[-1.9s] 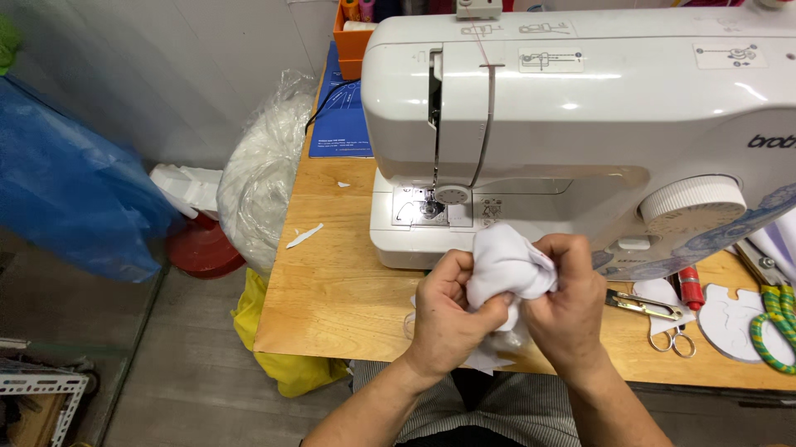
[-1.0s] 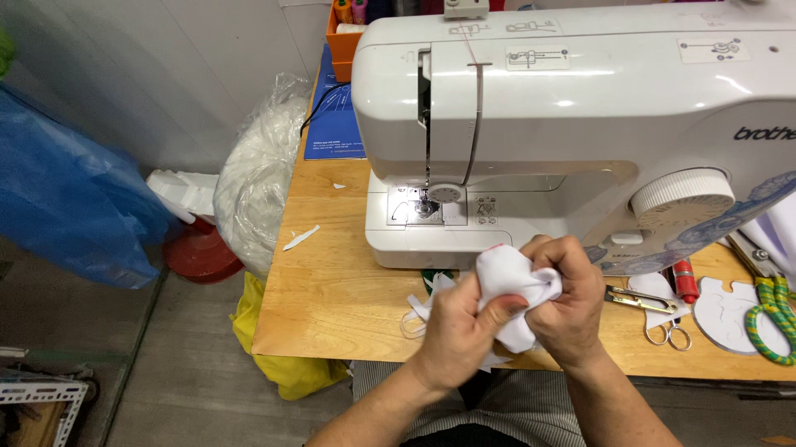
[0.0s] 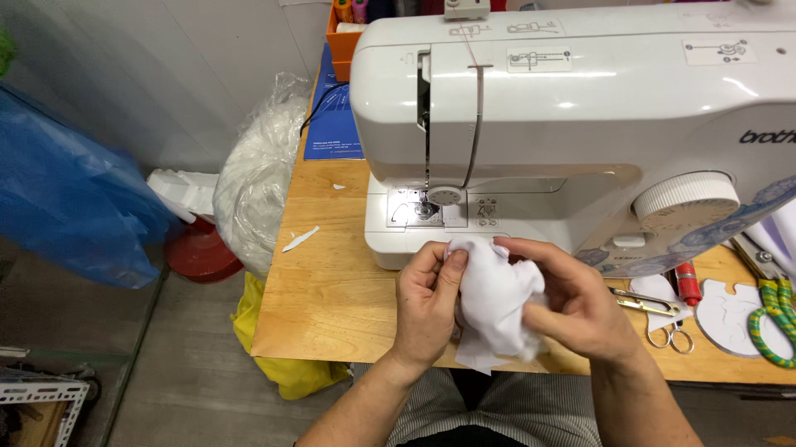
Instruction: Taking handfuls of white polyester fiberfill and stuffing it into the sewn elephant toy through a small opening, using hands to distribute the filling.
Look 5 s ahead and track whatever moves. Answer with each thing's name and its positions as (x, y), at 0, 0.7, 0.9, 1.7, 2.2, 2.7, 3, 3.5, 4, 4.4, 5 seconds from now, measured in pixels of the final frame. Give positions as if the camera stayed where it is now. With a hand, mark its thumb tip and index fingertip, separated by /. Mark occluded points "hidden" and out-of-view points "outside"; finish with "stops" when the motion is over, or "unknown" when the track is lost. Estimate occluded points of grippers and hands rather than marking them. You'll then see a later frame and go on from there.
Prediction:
white fabric elephant toy: (499, 293) (515, 296) (516, 303) (527, 289) (529, 287) (513, 279) (522, 290) (508, 289) (513, 286) (506, 282) (526, 288)
left hand: (458, 255)/(463, 273) (506, 298)/(502, 279) (503, 298)/(491, 293) (508, 281)/(501, 282) (510, 295)/(494, 284) (489, 263)/(484, 243) (516, 291)/(508, 262) (486, 268)/(485, 268) (503, 287)/(495, 264) (489, 276)/(490, 263) (510, 299)/(495, 287)
right hand: (518, 302)/(505, 250) (503, 297)/(513, 260) (502, 292)/(523, 273) (506, 287)/(534, 250) (511, 285)/(545, 258) (537, 274)/(525, 256) (517, 283)/(544, 286) (533, 290)/(516, 259) (509, 280)/(514, 261) (497, 276)/(503, 255) (501, 281)/(520, 253)

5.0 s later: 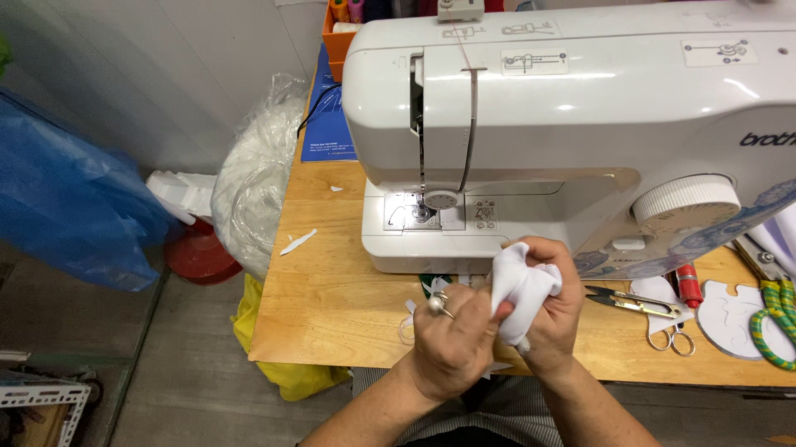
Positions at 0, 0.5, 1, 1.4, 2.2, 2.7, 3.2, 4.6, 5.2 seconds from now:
white fabric elephant toy: (522, 291) (523, 293) (503, 293) (513, 294) (499, 286) (506, 288) (512, 288) (499, 291) (520, 304)
left hand: (506, 303)/(491, 290) (501, 276)/(496, 283) (469, 260)/(470, 270) (495, 280)/(490, 270) (459, 257)/(460, 269) (495, 278)/(490, 264) (487, 284)/(482, 298) (472, 264)/(472, 266) (499, 303)/(480, 320)
right hand: (498, 284)/(517, 255) (508, 277)/(521, 264) (499, 295)/(491, 251) (491, 288)/(509, 267) (515, 276)/(497, 252) (503, 273)/(513, 267) (503, 273)/(516, 257) (507, 285)/(499, 264) (511, 289)/(523, 276)

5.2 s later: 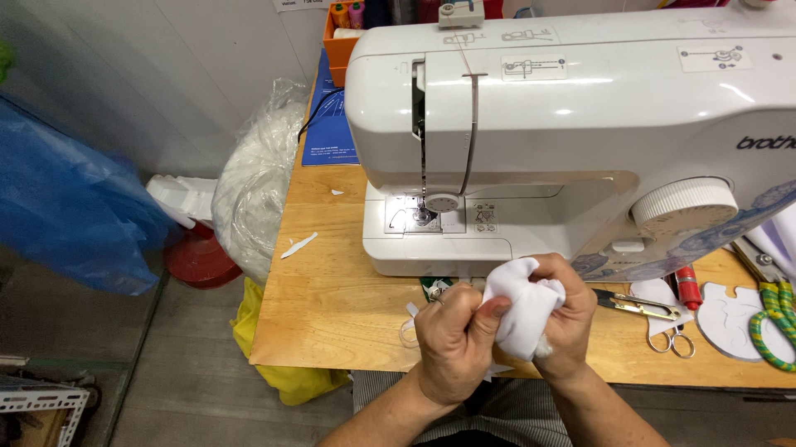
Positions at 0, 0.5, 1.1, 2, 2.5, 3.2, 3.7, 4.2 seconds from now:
white fabric elephant toy: (521, 307) (523, 292) (526, 305) (513, 312) (519, 308) (531, 320) (515, 312) (519, 317)
left hand: (501, 305)/(482, 323) (497, 283)/(487, 264) (500, 309)/(490, 319) (490, 293)/(493, 270) (494, 295)/(494, 281) (499, 323)/(503, 315) (491, 286)/(487, 275) (511, 312)/(501, 274)
right hand: (512, 292)/(524, 279) (517, 281)/(522, 262) (519, 290)/(506, 272) (502, 302)/(494, 284) (502, 295)/(508, 264) (511, 306)/(517, 285) (509, 297)/(507, 273) (496, 316)/(518, 281)

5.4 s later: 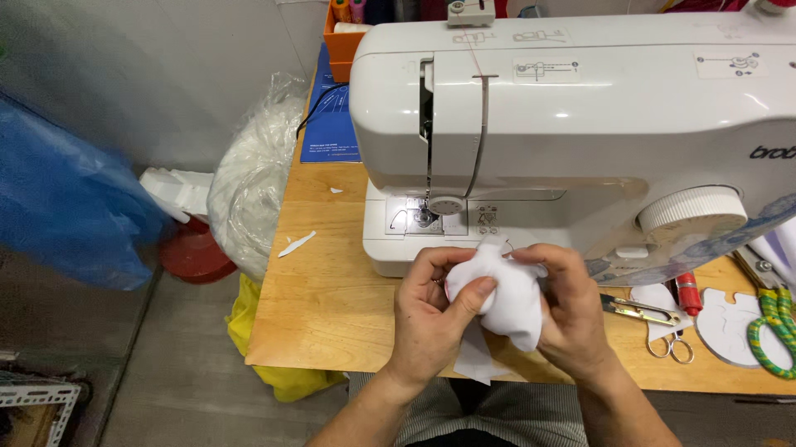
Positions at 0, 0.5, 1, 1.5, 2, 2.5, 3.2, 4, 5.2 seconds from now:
white fabric elephant toy: (501, 294) (506, 298) (510, 324) (519, 308) (513, 296) (522, 317) (519, 314) (528, 325) (521, 316)
left hand: (487, 283)/(471, 258) (489, 290)/(473, 261) (502, 316)/(496, 288) (503, 322)/(502, 301) (487, 288)/(478, 263) (509, 324)/(509, 303) (497, 297)/(492, 295) (506, 316)/(491, 293) (500, 313)/(491, 278)
right hand: (510, 297)/(518, 258) (508, 300)/(506, 268) (491, 308)/(518, 296) (502, 301)/(527, 278) (530, 278)/(513, 262) (508, 300)/(535, 298) (504, 309)/(524, 286) (512, 317)/(516, 277) (501, 311)/(531, 292)

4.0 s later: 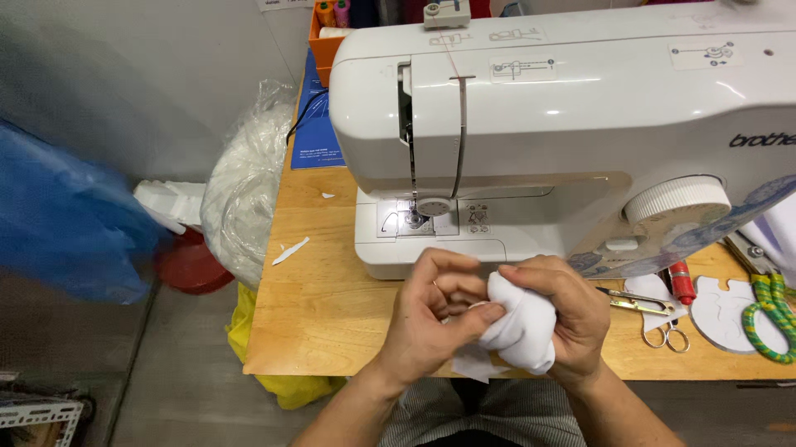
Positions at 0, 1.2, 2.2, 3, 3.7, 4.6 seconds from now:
white fabric elephant toy: (520, 322) (513, 312) (501, 301) (489, 289) (467, 275) (452, 271)
left hand: (498, 313)/(483, 291) (492, 311)/(482, 275) (476, 287)/(477, 288) (470, 280)/(472, 264) (438, 268)/(446, 264) (461, 278)/(435, 246)
right hand: (504, 314)/(506, 273) (494, 309)/(523, 288) (509, 285)/(504, 270) (496, 271)/(520, 260) (485, 307)/(480, 276) (463, 317)/(461, 286)

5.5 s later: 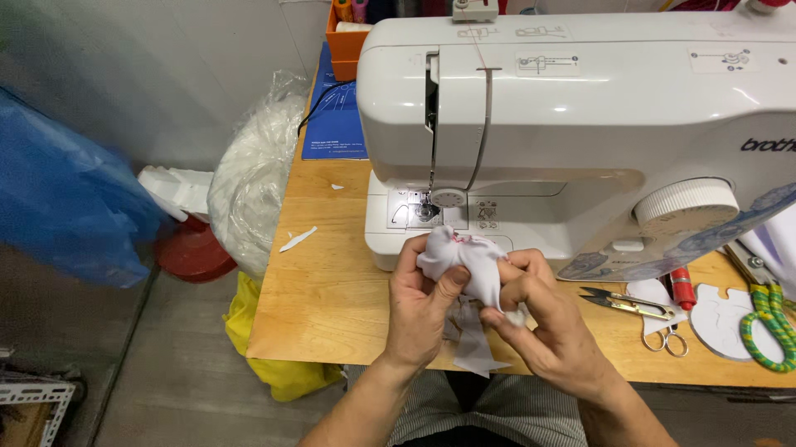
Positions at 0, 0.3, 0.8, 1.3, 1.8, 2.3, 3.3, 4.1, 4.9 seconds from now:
white fabric elephant toy: (465, 266) (482, 270) (470, 259) (500, 272) (498, 276) (517, 291) (490, 270) (484, 268) (482, 285)
left hand: (465, 272)/(450, 242) (474, 273)/(457, 247) (469, 273)/(433, 227) (484, 279)/(475, 249) (501, 294)/(483, 251) (508, 300)/(504, 292) (471, 264)/(462, 262) (471, 271)/(464, 255) (487, 289)/(465, 231)
right hand: (490, 315)/(512, 315) (495, 304)/(533, 284) (531, 278)/(530, 264) (511, 289)/(518, 238) (495, 291)/(514, 245) (512, 279)/(538, 281) (519, 276)/(536, 265) (500, 283)/(498, 268) (497, 309)/(522, 308)

